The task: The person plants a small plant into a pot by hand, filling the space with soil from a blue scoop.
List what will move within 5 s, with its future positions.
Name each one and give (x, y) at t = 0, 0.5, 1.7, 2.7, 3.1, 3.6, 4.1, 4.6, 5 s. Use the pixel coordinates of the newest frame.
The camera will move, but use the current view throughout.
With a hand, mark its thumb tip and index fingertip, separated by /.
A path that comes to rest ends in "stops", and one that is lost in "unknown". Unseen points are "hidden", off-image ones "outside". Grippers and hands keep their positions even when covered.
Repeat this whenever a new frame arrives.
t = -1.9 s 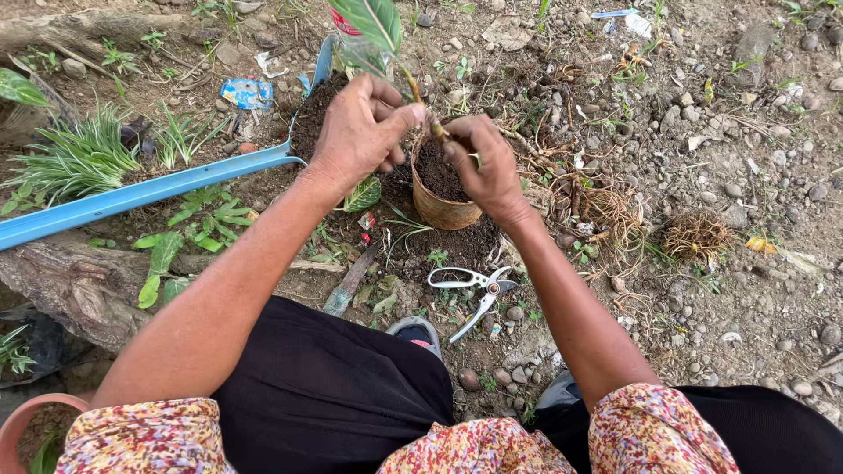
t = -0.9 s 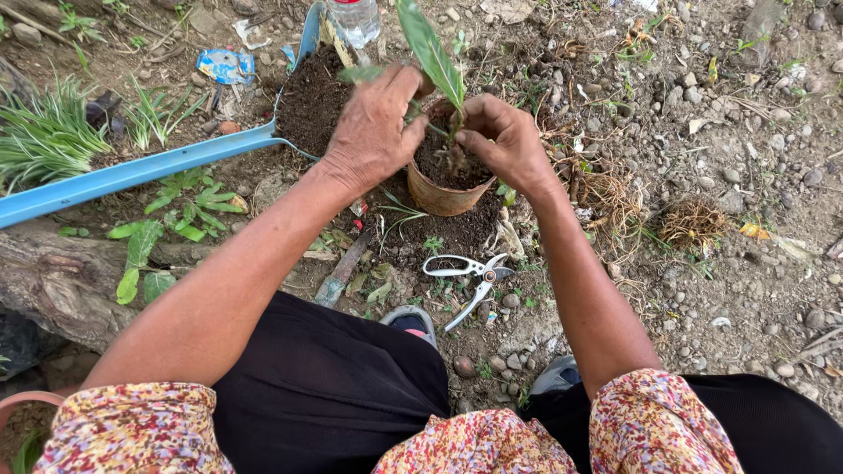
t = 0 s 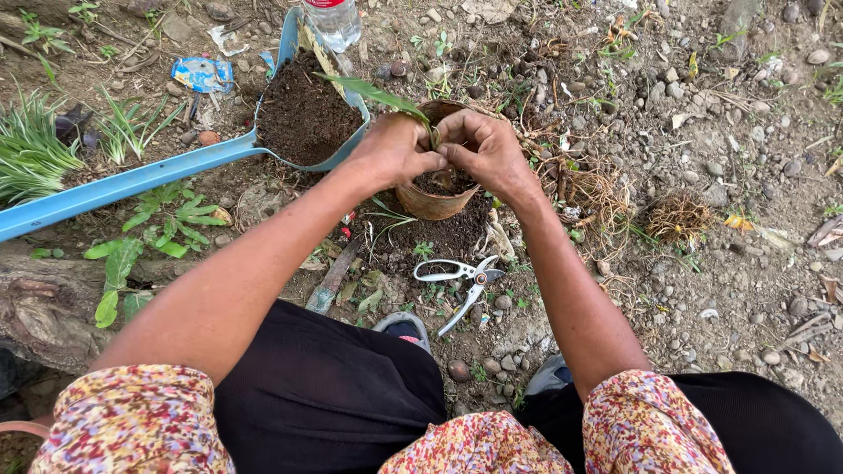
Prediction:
small plant with long green leaves: (424, 121) (448, 135) (458, 112) (446, 118) (455, 122) (431, 154) (446, 148) stops
rooted cutting with a variegated leaf: (331, 184) (331, 184) (331, 184) (331, 184) (331, 184) (331, 184) (331, 184) (350, 173) (341, 163)
left hand: (441, 166)/(425, 163) (427, 169)/(427, 148) (432, 158)/(434, 143) (439, 165)/(441, 164) (431, 158)/(427, 160) (331, 172)/(328, 170) (311, 211)/(317, 200) (332, 199)/(330, 189) (328, 159)/(332, 153)
right hand: (441, 148)/(438, 137) (485, 152)/(469, 142) (456, 134)/(451, 118) (453, 135)/(442, 128) (463, 140)/(447, 136) (459, 171)/(470, 165) (469, 169)/(486, 183) (468, 165)/(479, 177) (466, 168)/(487, 187)

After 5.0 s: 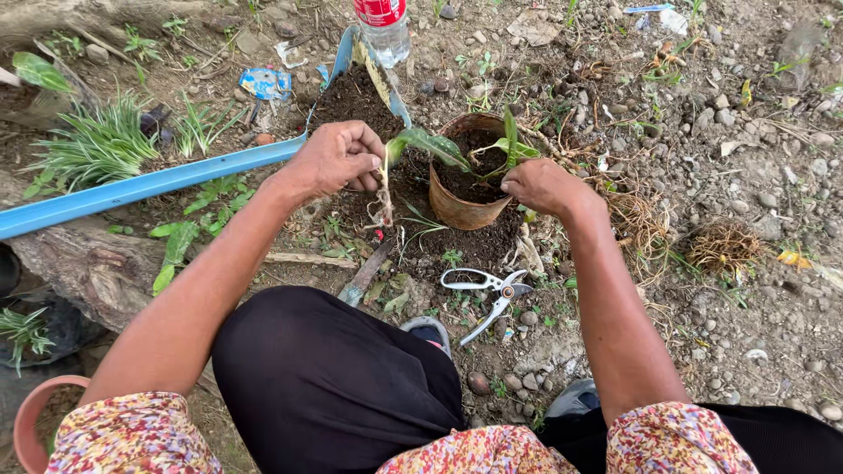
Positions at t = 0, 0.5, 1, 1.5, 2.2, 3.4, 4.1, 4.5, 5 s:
rooted cutting with a variegated leaf: (387, 165) (386, 158) (403, 51) (465, 30) (462, 32) (463, 60) (402, 63) (425, 51) (429, 70)
left hand: (376, 161)/(380, 157) (376, 152)/(378, 146) (465, 127)/(450, 100) (485, 95)/(484, 113) (474, 97)/(467, 105) (524, 76)/(494, 131) (460, 112)/(441, 130) (453, 104)/(436, 135) (445, 116)/(438, 139)
right hand: (503, 183)/(522, 202) (399, 205)/(409, 209) (459, 139)/(463, 121) (510, 146)/(509, 130) (503, 136)/(505, 131) (525, 81)/(531, 116) (596, 159)/(628, 124) (525, 152)/(511, 151) (514, 157)/(519, 154)

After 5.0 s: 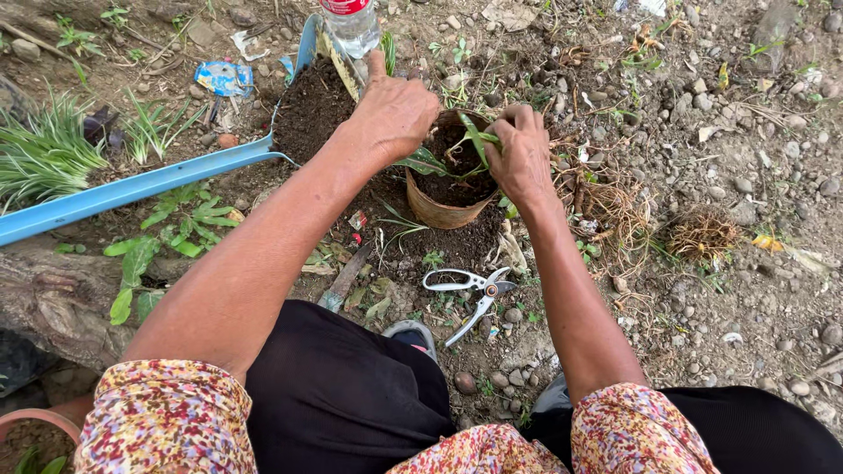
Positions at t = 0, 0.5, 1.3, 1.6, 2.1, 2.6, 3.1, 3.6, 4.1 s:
small plant with long green leaves: (464, 153) (444, 152) (459, 160) (444, 164) stops
rooted cutting with a variegated leaf: (389, 55) (368, 71) (377, 65) (375, 74) (301, 93) (267, 184) (244, 245) stops
blue long-handled scoop: (315, 105) (315, 105) (315, 105) (315, 105) (315, 105) (315, 105) (315, 105) (304, 111) (324, 136)
left hand: (411, 105)/(406, 131) (395, 118)/(391, 143) (402, 118)/(408, 138) (401, 131)/(406, 147) (367, 118)/(375, 125) (286, 217)/(290, 211) (315, 163)/(308, 142) (330, 173)/(290, 122) (333, 168)/(311, 126)
right hand: (488, 145)/(492, 142) (449, 133)/(452, 137) (479, 123)/(465, 136) (498, 125)/(484, 113) (509, 131)/(506, 132) (371, 200)/(375, 192) (333, 177)/(329, 156) (326, 154)/(319, 111) (346, 113)/(346, 90)

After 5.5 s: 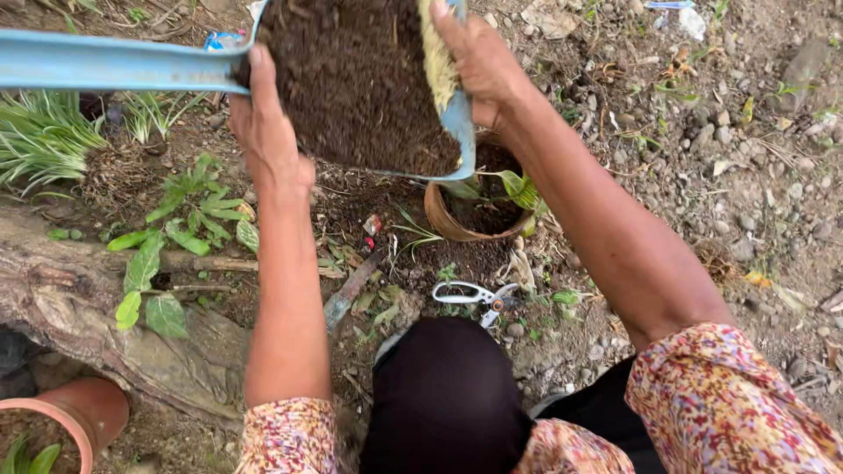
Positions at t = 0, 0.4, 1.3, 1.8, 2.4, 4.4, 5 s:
blue long-handled scoop: (361, 79) (480, 33) (502, 61) (502, 59) (498, 46) (504, 58) (503, 62)
left hand: (258, 60)/(248, 49) outside outside outside outside outside outside
right hand: (434, 1)/(435, 43) outside/(556, 7) (567, 69)/(558, 76) (550, 89)/(569, 54) (462, 157)/(481, 102) (492, 162)/(490, 143) (515, 136)/(505, 108)

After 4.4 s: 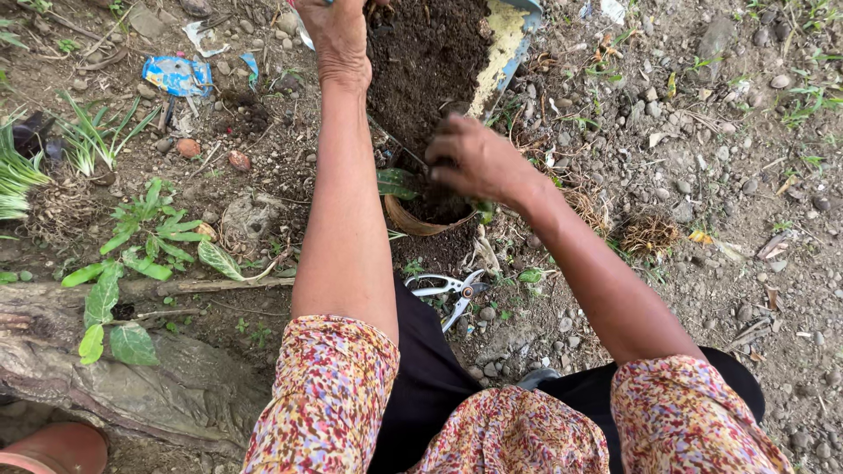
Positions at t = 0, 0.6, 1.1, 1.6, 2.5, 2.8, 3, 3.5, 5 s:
left hand: outside outside outside outside outside outside outside outside/(384, 2) unknown
right hand: (435, 167)/(431, 148) (455, 138)/(441, 111) (518, 87)/(514, 83) (430, 169)/(419, 130) (474, 84)/(475, 55) (412, 57)/(424, 12) (376, 62)/(405, 4) (384, 85)/(383, 52) (398, 148)/(404, 113)

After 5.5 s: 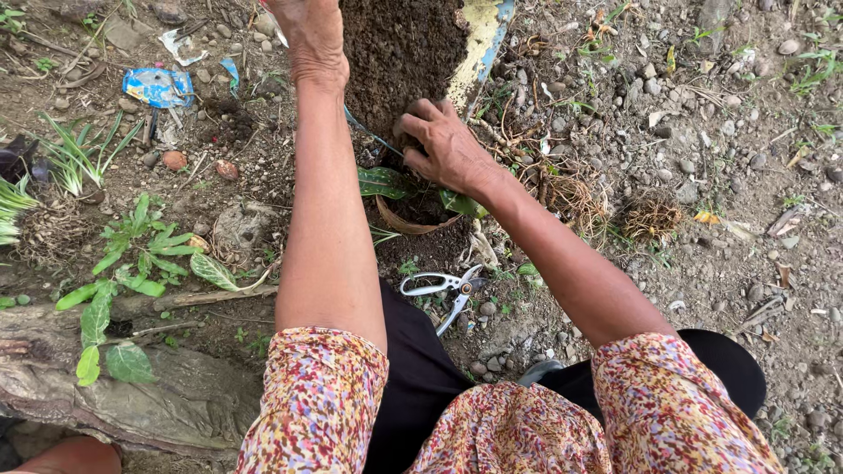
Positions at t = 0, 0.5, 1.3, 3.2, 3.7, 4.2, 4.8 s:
blue long-handled scoop: hidden hidden (403, 47) (402, 51) (404, 50) (407, 50) (368, 57)
right hand: (410, 155)/(403, 134) (423, 128)/(415, 107) (405, 144)/(406, 128) (432, 88)/(426, 58) (389, 138)/(397, 110) (421, 165)/(419, 152) (465, 121)/(457, 126)

